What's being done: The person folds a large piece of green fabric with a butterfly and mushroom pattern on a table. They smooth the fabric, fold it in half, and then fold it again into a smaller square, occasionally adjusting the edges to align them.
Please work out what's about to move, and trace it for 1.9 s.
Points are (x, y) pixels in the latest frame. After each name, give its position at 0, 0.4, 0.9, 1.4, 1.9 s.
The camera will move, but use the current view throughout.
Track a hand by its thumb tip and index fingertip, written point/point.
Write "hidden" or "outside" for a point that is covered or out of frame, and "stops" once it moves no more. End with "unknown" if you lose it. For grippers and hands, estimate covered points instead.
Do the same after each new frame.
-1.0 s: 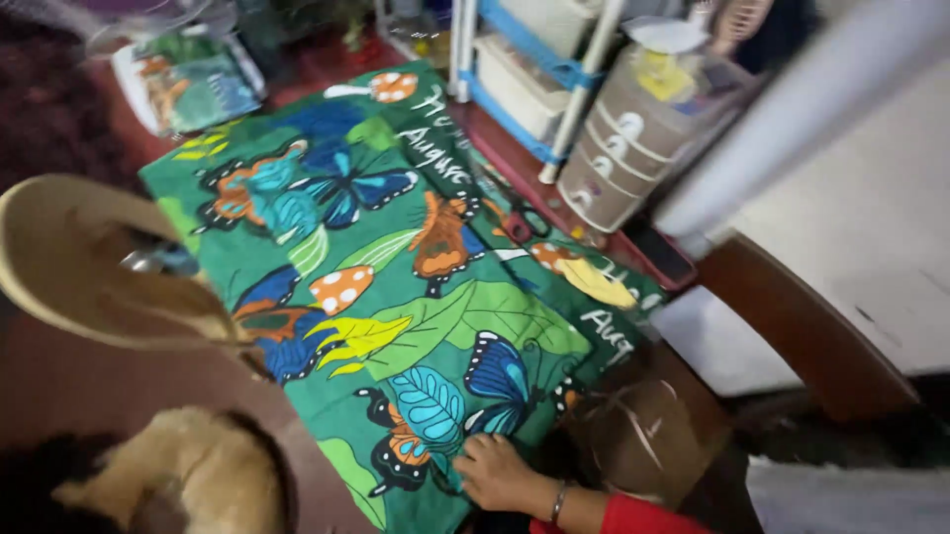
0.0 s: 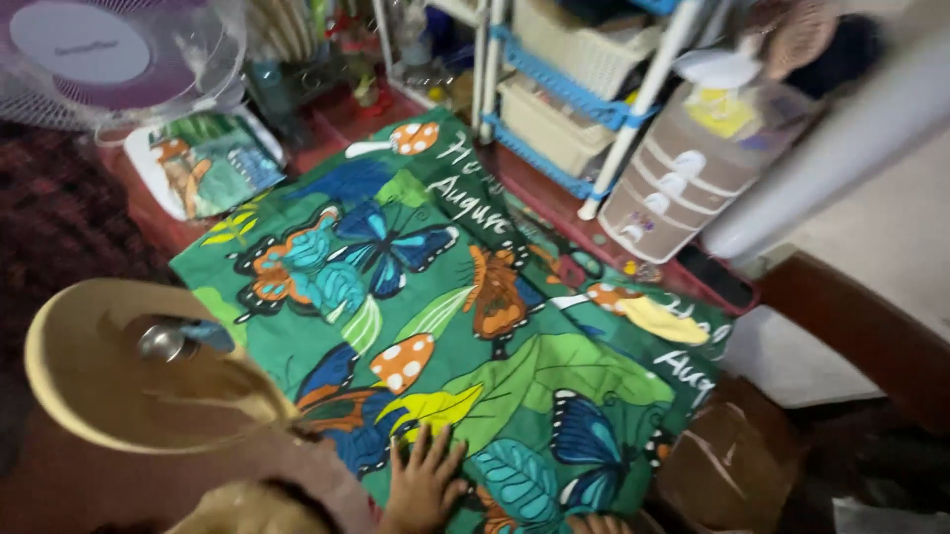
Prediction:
green butterfly-print fabric: (442, 319) (427, 319) (411, 287) (411, 287) (393, 264)
left hand: (472, 483)/(469, 439) (443, 439)/(452, 403) (362, 334)/(369, 307) (302, 275)/(294, 255) (297, 262)/(284, 251)
right hand: (586, 527)/(592, 518) (464, 444)/(472, 413) (431, 418)/(450, 382) (437, 417)/(456, 383) (318, 261)/(303, 241)

